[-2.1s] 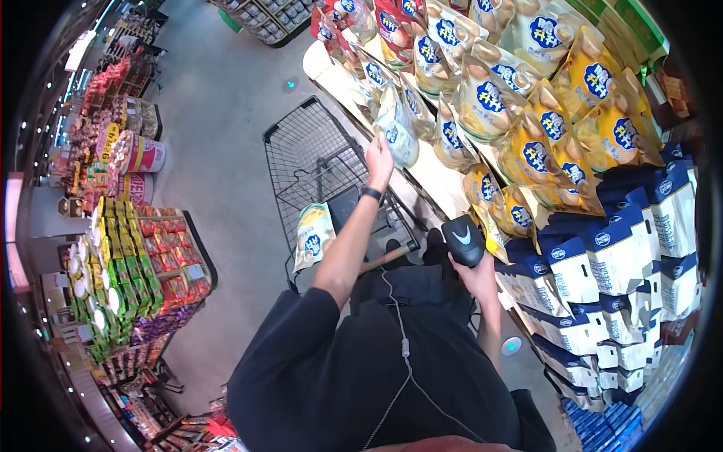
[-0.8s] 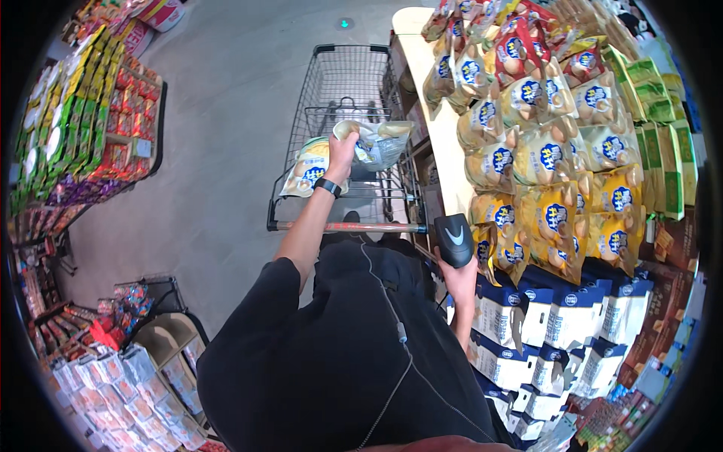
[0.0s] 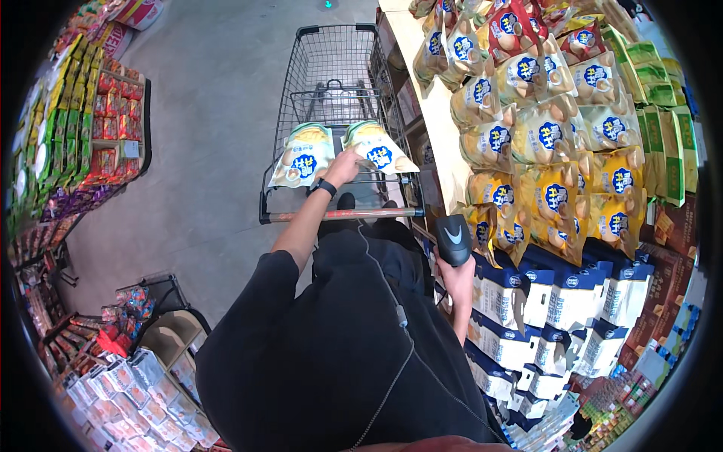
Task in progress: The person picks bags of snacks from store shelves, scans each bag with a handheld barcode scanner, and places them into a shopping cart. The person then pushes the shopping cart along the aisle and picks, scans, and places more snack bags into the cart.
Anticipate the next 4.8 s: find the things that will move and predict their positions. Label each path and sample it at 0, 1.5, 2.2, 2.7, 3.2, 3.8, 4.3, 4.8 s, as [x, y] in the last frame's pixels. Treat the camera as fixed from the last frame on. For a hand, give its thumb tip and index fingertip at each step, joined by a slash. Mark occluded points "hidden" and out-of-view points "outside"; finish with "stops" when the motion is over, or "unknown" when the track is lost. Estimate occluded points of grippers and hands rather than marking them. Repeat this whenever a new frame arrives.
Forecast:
black handheld barcode scanner: [453, 238] [464, 235] [468, 236] [473, 228] [464, 214] [462, 228] [464, 206] [461, 167]
pale green snack bag: [429, 54] [429, 54] [429, 54] [429, 54] [429, 54] [432, 35] [413, 47] [401, 52]
left hand: [358, 167]/[364, 161] [375, 175]/[388, 159] [423, 116]/[413, 89] [462, 134]/[456, 124] [375, 166]/[355, 143] [458, 68]/[428, 40] [384, 27]/[390, 28] [353, 27]/[365, 23]
right hand: [435, 253]/[443, 247] [449, 250]/[456, 244] [454, 250]/[461, 242] [459, 241]/[466, 233] [454, 230]/[458, 223] [445, 238]/[453, 232] [445, 216]/[452, 212] [439, 181]/[450, 166]

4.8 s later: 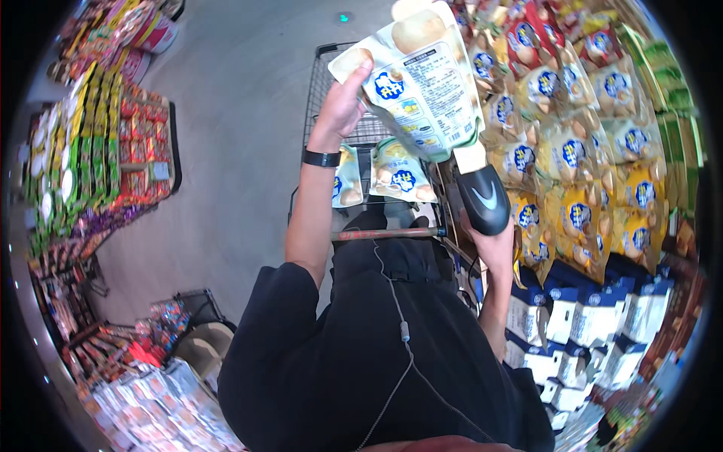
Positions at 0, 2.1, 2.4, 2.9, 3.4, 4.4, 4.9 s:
black handheld barcode scanner: [483, 200] [475, 228] [482, 240] [491, 250] [502, 254] [486, 228] [483, 235]
pale green snack bag: [418, 85] [364, 163] stops
pale green snack bag: [516, 159] [516, 159] [516, 159] [515, 150] [482, 171] [397, 156] [413, 158]
left hand: [367, 63]/[379, 56] [377, 205]/[376, 179] [467, 174]/[458, 162] [520, 165]/[508, 167] [472, 149]/[473, 154] [398, 144]/[387, 155] [404, 185]/[398, 186]
right hand: [463, 215]/[473, 199] [466, 247]/[475, 236] [470, 257]/[480, 244] [480, 268]/[492, 256] [487, 265]/[496, 254] [473, 243]/[480, 238] [471, 248]/[477, 245]

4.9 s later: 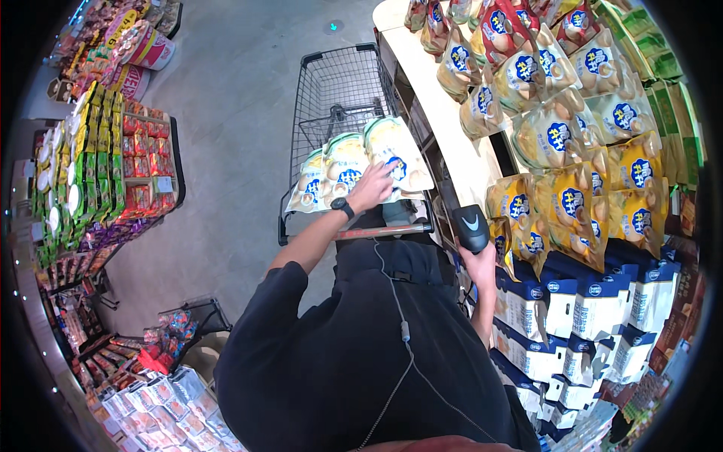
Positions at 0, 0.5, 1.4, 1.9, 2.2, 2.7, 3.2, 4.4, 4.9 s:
black handheld barcode scanner: [470, 228] [466, 225] [477, 231] [491, 229] [480, 209] [481, 220] [464, 208] [448, 209] [454, 212]
pale green snack bag: [480, 108] [480, 108] [485, 104] [464, 134] [450, 124] [343, 117] [303, 144] [310, 173] [307, 175]
left hand: [388, 184]/[383, 185] [381, 196]/[378, 194] [510, 133]/[473, 95] [444, 108]/[445, 112] [416, 87]/[427, 92] [312, 118]/[322, 107] [279, 143]/[280, 141] [335, 198]/[322, 178] [367, 142]/[350, 122]
right hand: [458, 243]/[465, 239] [457, 244]/[465, 234] [466, 248]/[474, 239] [475, 243]/[482, 233] [466, 229]/[475, 219] [466, 232]/[471, 234] [452, 223]/[459, 228] [441, 230]/[448, 221] [447, 230]/[455, 223]

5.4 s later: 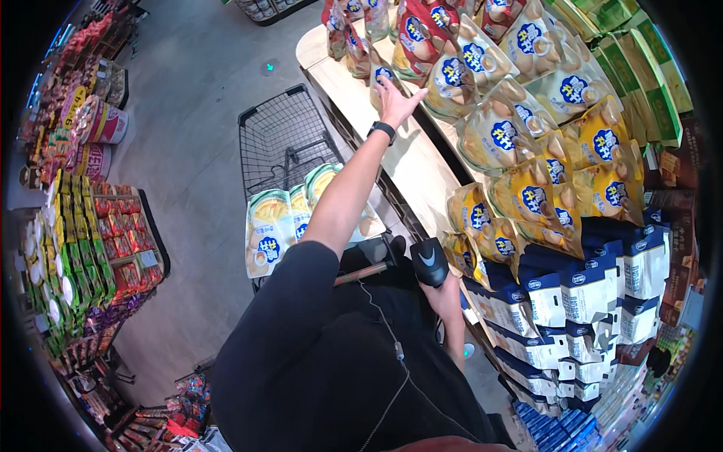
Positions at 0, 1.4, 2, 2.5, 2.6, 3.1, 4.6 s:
black handheld barcode scanner: [429, 261] [428, 246] [422, 246] [419, 237] [419, 235] [422, 252] [450, 261]
pale green snack bag: [386, 85] [262, 184] [280, 182] [294, 220] [297, 218] [291, 224] [291, 224]
pale green snack bag: [495, 137] [495, 137] [495, 137] [495, 137] [495, 137] [495, 137] [475, 136]
left hand: [425, 92]/[377, 75] [238, 192]/[240, 188] [260, 198]/[260, 193] [303, 250]/[298, 226] [318, 241]/[305, 217] [333, 227]/[320, 207] [462, 118]/[467, 115]
right hand: [421, 280]/[427, 268] [415, 262]/[422, 265] [410, 264]/[417, 263] [409, 255]/[418, 256] [408, 254]/[416, 251] [416, 272]/[423, 260] [439, 279]/[446, 263]

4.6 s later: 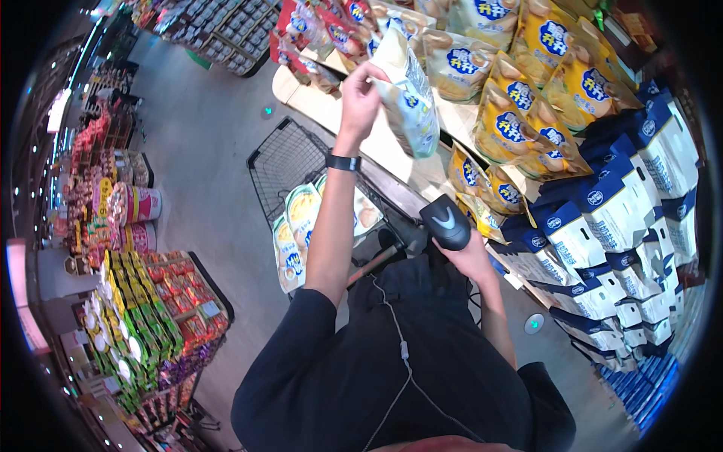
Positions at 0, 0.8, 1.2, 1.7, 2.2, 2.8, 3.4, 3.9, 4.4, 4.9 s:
black handheld barcode scanner: [446, 223] [419, 235] [414, 213] [422, 224] [431, 209] [430, 219] [454, 225] [438, 197] [421, 208] [394, 213]
pale green snack bag: [406, 94] [291, 190] [304, 181] [343, 206] [339, 209] [345, 212] stops
pale green snack bag: [384, 66] [384, 66] [384, 66] [384, 66] [384, 66] [384, 66] [394, 57] [351, 131] [247, 198] [246, 225]
left hand: [385, 84]/[386, 80] [261, 194]/[256, 196] [278, 192]/[281, 172] [351, 239]/[358, 232] [356, 228]/[342, 210] [385, 133]/[350, 113] [400, 72]/[396, 76] [303, 127]/[316, 119] [224, 221]/[222, 214] [223, 237]/[221, 234]
right hand: [438, 244]/[445, 226] [413, 256]/[416, 244] [410, 238]/[416, 230] [416, 243]/[427, 246] [425, 230]/[433, 232] [425, 240]/[430, 227] [445, 244]/[451, 229] [425, 218]/[429, 205] [414, 228]/[421, 226] [390, 234]/[397, 227]

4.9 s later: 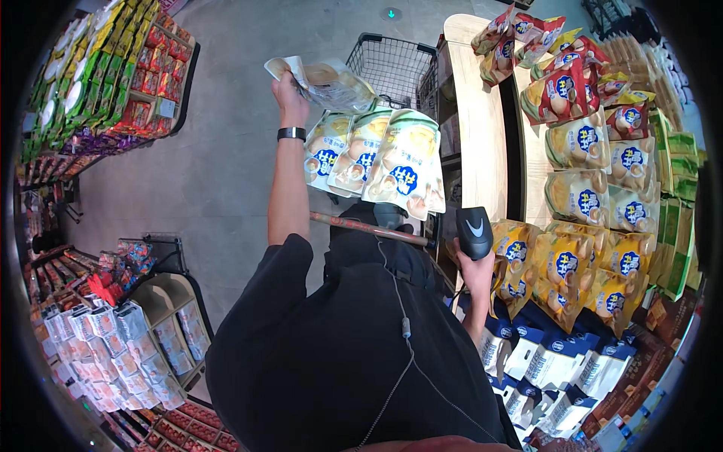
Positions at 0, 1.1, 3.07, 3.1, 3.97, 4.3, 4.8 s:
black handheld barcode scanner: [474, 232] [469, 236] [481, 269] [480, 268] [506, 248] [485, 251] [469, 245]
pale green snack bag: [324, 85] [335, 140] [326, 144] stops
pale green snack bag: [578, 198] [578, 198] [576, 195] [575, 195] [484, 132] [401, 73] [377, 139]
left hand: [292, 72]/[293, 66] [300, 159]/[310, 157] [594, 189]/[596, 184] [594, 186]/[595, 181] [497, 98]/[495, 84] [411, 46]/[403, 44] [377, 178]/[393, 175]
right hand: [456, 242]/[462, 240] [454, 247]/[458, 252] [468, 281]/[475, 276] [467, 281]/[475, 275] [487, 260]/[495, 251] [467, 258]/[471, 262] [451, 258]/[457, 251]

